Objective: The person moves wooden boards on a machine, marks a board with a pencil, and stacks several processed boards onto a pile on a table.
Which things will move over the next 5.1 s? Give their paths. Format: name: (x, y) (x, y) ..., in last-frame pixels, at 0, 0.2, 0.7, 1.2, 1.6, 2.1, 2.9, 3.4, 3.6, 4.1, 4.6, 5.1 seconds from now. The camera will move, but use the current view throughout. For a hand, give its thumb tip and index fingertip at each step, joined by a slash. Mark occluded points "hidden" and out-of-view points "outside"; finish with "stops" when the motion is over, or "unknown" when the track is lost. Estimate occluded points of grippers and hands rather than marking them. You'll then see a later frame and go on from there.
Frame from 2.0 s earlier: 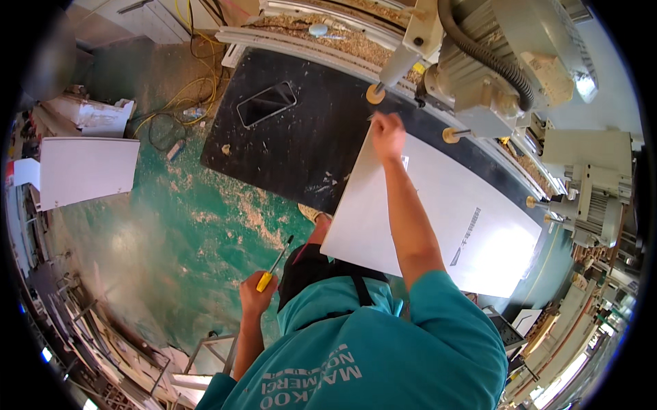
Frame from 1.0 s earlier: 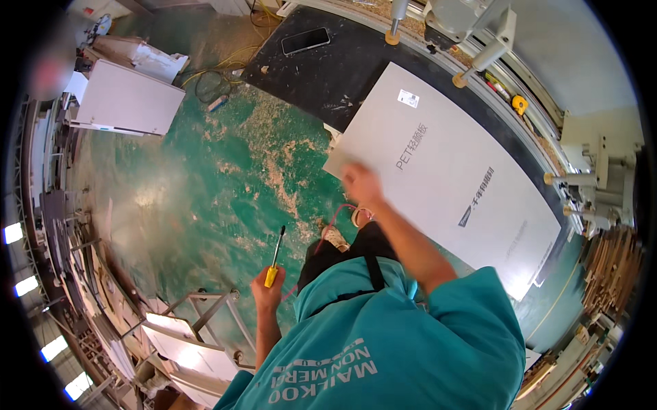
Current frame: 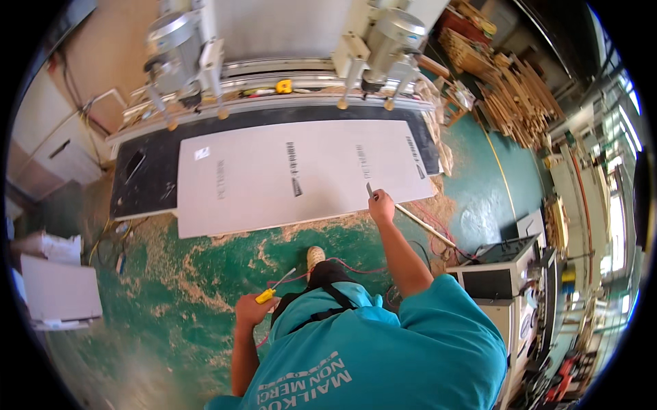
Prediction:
yellow air blow gun with pink hose: (266, 295) (285, 273) (343, 253) (360, 231) (341, 235) (334, 249) (332, 207) (306, 200) (307, 196) (319, 205) (315, 206) (303, 201)
small metal scraper blade: (370, 190) (343, 207) (410, 127) (408, 158) (408, 176) (428, 190) (403, 199) (382, 202) (373, 199) (422, 199) (420, 201) (386, 201)
left hand: (276, 300)/(264, 303) (296, 277)/(287, 282) (354, 251)/(349, 260) (370, 230)/(365, 240) (351, 237)/(348, 245) (346, 250)/(333, 253) (344, 211)/(330, 212) (316, 206)/(304, 208) (317, 203)/(306, 206) (328, 211)/(317, 214) (324, 211)/(314, 214) (313, 207)/(302, 212)
right hand: (371, 198)/(372, 195) (352, 211)/(349, 207) (414, 130)/(414, 130) (417, 158)/(414, 158) (416, 182)/(413, 182) (433, 198)/(431, 195) (407, 208)/(404, 206) (386, 214)/(384, 206) (378, 212)/(377, 206) (425, 205)/(424, 203) (428, 205)/(427, 204) (389, 214)/(388, 206)

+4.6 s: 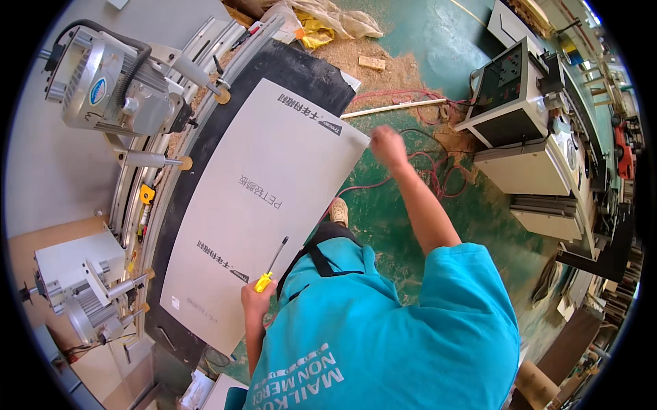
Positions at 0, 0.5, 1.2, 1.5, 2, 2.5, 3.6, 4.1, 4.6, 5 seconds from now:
yellow air blow gun with pink hose: (264, 282) (253, 287) (277, 291) (256, 304) (236, 340) (250, 372) (238, 398) (244, 395) (235, 386) (214, 377)
small metal scraper blade: (363, 140) (325, 182) (362, 131) (335, 162) (268, 269) (279, 249) (219, 319) (212, 324) (205, 329) (91, 344)
left hand: (273, 281)/(270, 288) (263, 284)/(262, 294) (288, 289)/(279, 294) (266, 301)/(260, 307) (244, 337)/(242, 342) (255, 370)/(254, 372) (241, 397)/(242, 399) (248, 396)/(249, 396) (238, 388)/(241, 384) (216, 376)/(216, 374)
right hand: (376, 138)/(375, 137) (340, 192)/(332, 185) (372, 132)/(371, 132) (350, 171)/(349, 171) (277, 270)/(278, 270) (291, 253)/(291, 253) (229, 323)/(224, 319) (279, 355)/(277, 354) (213, 332)/(212, 330) (94, 344)/(91, 343)

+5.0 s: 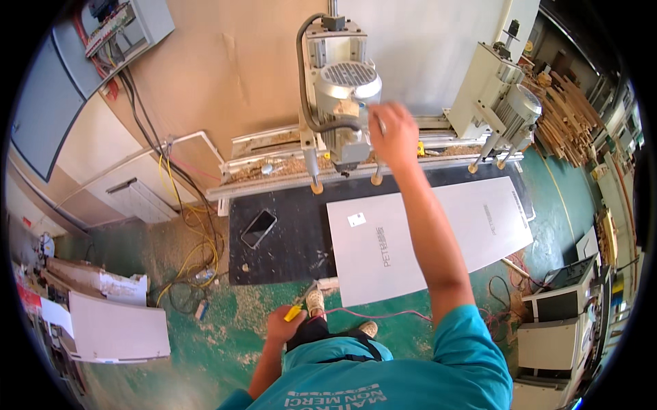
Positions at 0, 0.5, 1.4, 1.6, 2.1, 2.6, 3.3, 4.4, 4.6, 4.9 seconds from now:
large white laminated board: (436, 236) (436, 236) (436, 236) (436, 236) (436, 236) (436, 236) (436, 236) (462, 229) (472, 226) (472, 227)
yellow air blow gun with pink hose: (294, 313) (315, 252) (337, 323) (342, 327) (407, 304) (391, 301) (425, 348) (518, 274) (545, 271) (537, 277)
left hand: (304, 313)/(298, 313) (320, 257)/(324, 247) (330, 209)/(333, 206) (326, 211)/(329, 207) (329, 214)/(332, 208) (327, 219)/(330, 214) (328, 262)/(328, 250) (453, 215)/(453, 204) (481, 239)/(484, 229) (478, 268)/(485, 250)
right hand: (375, 115)/(373, 109) (346, 203)/(360, 180) (330, 326)/(341, 320) (336, 328)/(348, 323) (398, 306)/(412, 304) (382, 304)/(395, 300) (423, 356)/(427, 346) (518, 280)/(521, 274) (543, 274)/(547, 271) (534, 285)/(533, 279)

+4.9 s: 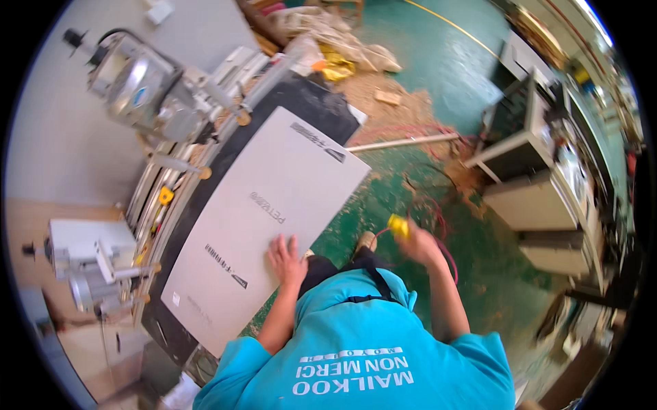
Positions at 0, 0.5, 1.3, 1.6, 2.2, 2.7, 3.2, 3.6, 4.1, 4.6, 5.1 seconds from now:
large white laminated board: (257, 228) (222, 219) (214, 206) (227, 222) (272, 244) (267, 240) (254, 242) stops
yellow air blow gun with pink hose: (398, 225) (494, 125) (415, 181) (347, 201) (376, 214) (341, 239) (277, 282) (325, 232) (271, 238) (204, 317) (195, 349)
left hand: (303, 257)/(293, 237) (182, 271)/(181, 258) (164, 201)/(152, 223) (175, 228)/(161, 250) (214, 197)/(217, 214) (222, 236)/(212, 228) (246, 340)/(242, 343) (281, 355)/(282, 356) (243, 300)/(230, 291) (206, 321)/(210, 316) (196, 344)/(197, 339)
right hand: (393, 247)/(394, 230) (495, 138)/(483, 130) (405, 186)/(404, 185) (346, 190)/(333, 194) (364, 207)/(362, 207) (340, 249)/(352, 246) (280, 291)/(289, 287) (322, 244)/(327, 243) (258, 244)/(263, 236) (101, 263)/(99, 260) (87, 302)/(82, 293)

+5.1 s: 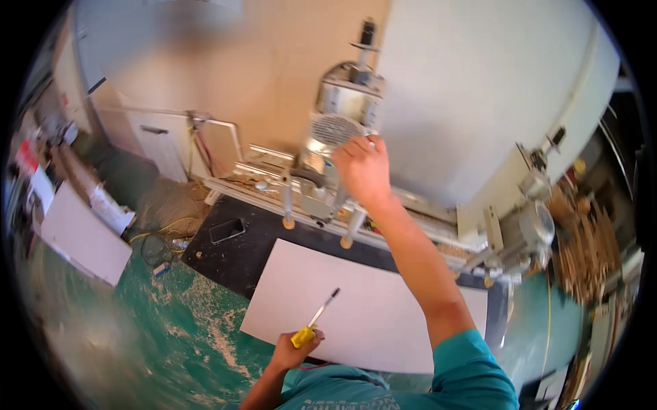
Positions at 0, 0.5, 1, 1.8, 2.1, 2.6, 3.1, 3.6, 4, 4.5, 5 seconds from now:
yellow air blow gun with pink hose: (304, 336) (353, 326) (384, 330) (387, 321) (392, 335) (376, 337) (299, 330) (209, 339) (154, 325) (133, 310) (168, 322)
small metal scraper blade: (328, 154) (441, 289) (476, 294) outside (461, 364) (472, 368) (335, 352) (415, 363) (259, 328) (238, 303) (393, 329)
left hand: (321, 339)/(322, 337) (360, 336)/(362, 334) (389, 339)/(387, 337) (390, 333)/(387, 331) (396, 345)/(392, 342) (380, 348)/(378, 345) (304, 342)/(306, 339) (219, 348)/(222, 345) (165, 333)/(170, 331) (137, 315)/(139, 316) (170, 331)/(167, 325)
right hand: (332, 163)/(342, 153) (442, 292)/(437, 290) (473, 299)/(474, 298) outside (458, 378)/(459, 376) (471, 373)/(470, 373) (333, 365)/(336, 363) (413, 370)/(413, 368) (256, 342)/(259, 337) (238, 311)/(241, 310) (391, 333)/(393, 332)

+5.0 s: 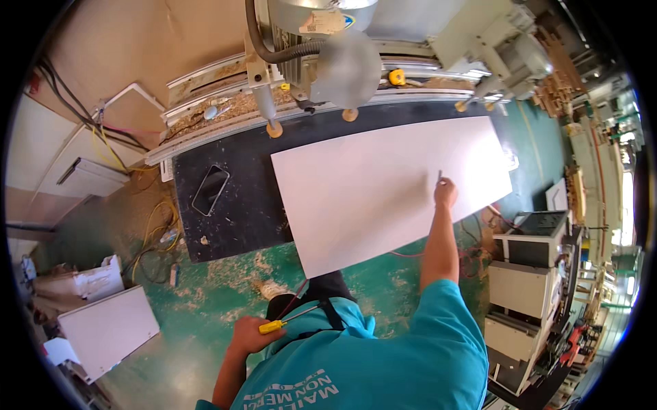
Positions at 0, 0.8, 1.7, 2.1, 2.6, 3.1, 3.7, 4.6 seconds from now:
large white laminated board: (395, 187) (395, 187) (395, 187) (395, 187) (395, 187) (395, 187) (389, 178) (379, 175)
yellow air blow gun with pink hose: (271, 327) (254, 348) (256, 365) (272, 354) (317, 285) (348, 252) (474, 255) (491, 197)
small metal scraper blade: (439, 176) (278, 148) (323, 210) (344, 239) (339, 16) hidden hidden hidden
left hand: (284, 333)/(272, 330) (261, 339)/(263, 342) (264, 362)/(262, 366) (287, 355)/(285, 358) (330, 287)/(325, 297) (368, 246)/(355, 235) (322, 231)/(314, 217) (331, 261)/(327, 262)
right hand: (440, 181)/(440, 179) (285, 153)/(281, 151) (314, 269)/(313, 268) (347, 245)/(346, 241) (359, 32)/(356, 25) (381, 169)/(368, 136) (477, 254)/(472, 258) (492, 187)/(488, 189)

